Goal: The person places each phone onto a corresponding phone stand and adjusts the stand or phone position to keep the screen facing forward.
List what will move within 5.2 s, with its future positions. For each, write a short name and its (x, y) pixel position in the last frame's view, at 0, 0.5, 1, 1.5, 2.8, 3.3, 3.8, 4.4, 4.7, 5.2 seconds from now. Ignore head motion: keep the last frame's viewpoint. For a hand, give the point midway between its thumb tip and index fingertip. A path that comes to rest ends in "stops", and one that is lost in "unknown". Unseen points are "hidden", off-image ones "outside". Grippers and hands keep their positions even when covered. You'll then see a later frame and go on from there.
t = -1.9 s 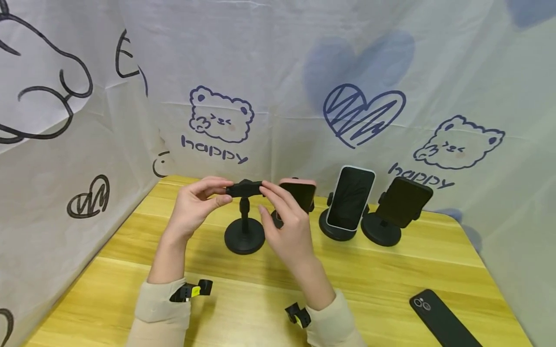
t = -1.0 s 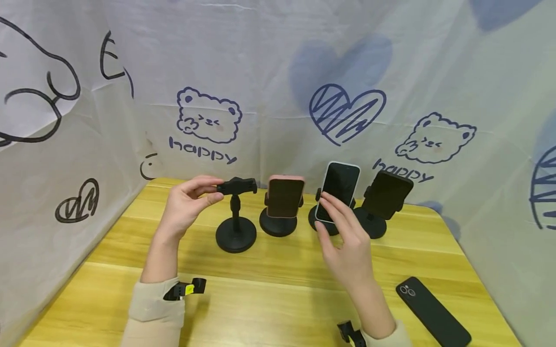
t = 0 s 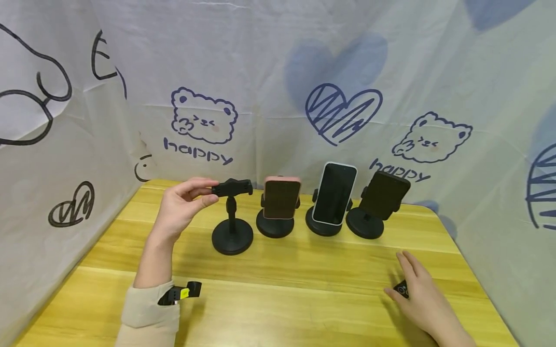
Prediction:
black phone in a black case: (402, 288) (416, 301) (415, 300) (413, 298) (372, 246) (343, 227) (319, 214) (315, 204) (315, 205) (307, 210)
right hand: (382, 266) (402, 291) (403, 295) (400, 293) (361, 238) (334, 220) (311, 210) (308, 201) (306, 201) (299, 207)

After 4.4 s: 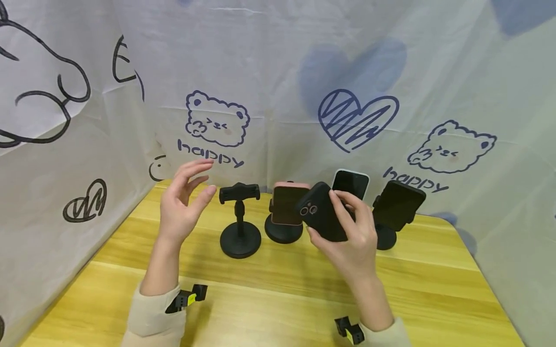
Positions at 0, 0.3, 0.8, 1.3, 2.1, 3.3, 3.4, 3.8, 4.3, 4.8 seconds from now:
black phone in a black case: (323, 213) (323, 214) (314, 219) (308, 227) (305, 218) (318, 207) (320, 207) (326, 204) (324, 203) (316, 208)
left hand: (217, 178) (243, 185) (289, 206) (299, 221) (296, 212) (297, 197) (299, 198) (303, 203) (302, 203) (295, 206)
right hand: (316, 208) (314, 209) (307, 214) (302, 223) (300, 219) (316, 213) (317, 213) (324, 213) (323, 209) (315, 210)

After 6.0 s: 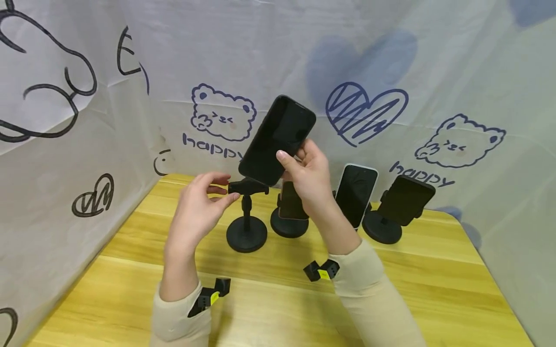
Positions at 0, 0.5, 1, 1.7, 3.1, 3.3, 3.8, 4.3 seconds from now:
black phone in a black case: (277, 141) (260, 146) (254, 151) (256, 153) (247, 161) stops
right hand: (278, 147) (264, 147) (259, 151) (263, 147) (254, 154) (253, 154) (249, 130) (251, 136)

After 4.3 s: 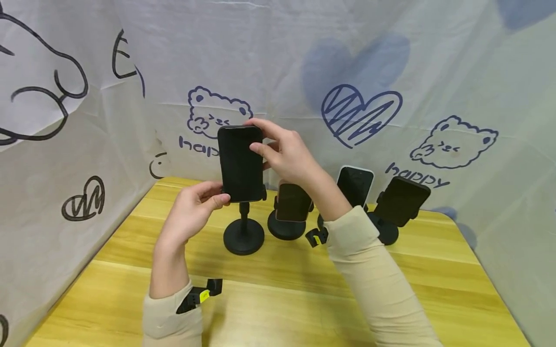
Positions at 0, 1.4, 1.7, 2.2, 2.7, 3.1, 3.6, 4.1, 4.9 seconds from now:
black phone in a black case: (241, 164) (242, 168) (242, 172) (240, 176) stops
left hand: (230, 191) (229, 190) (229, 190) (229, 189) (228, 187) (228, 186) (226, 183) stops
right hand: (247, 138) (250, 144) (248, 147) (246, 150) (245, 155) stops

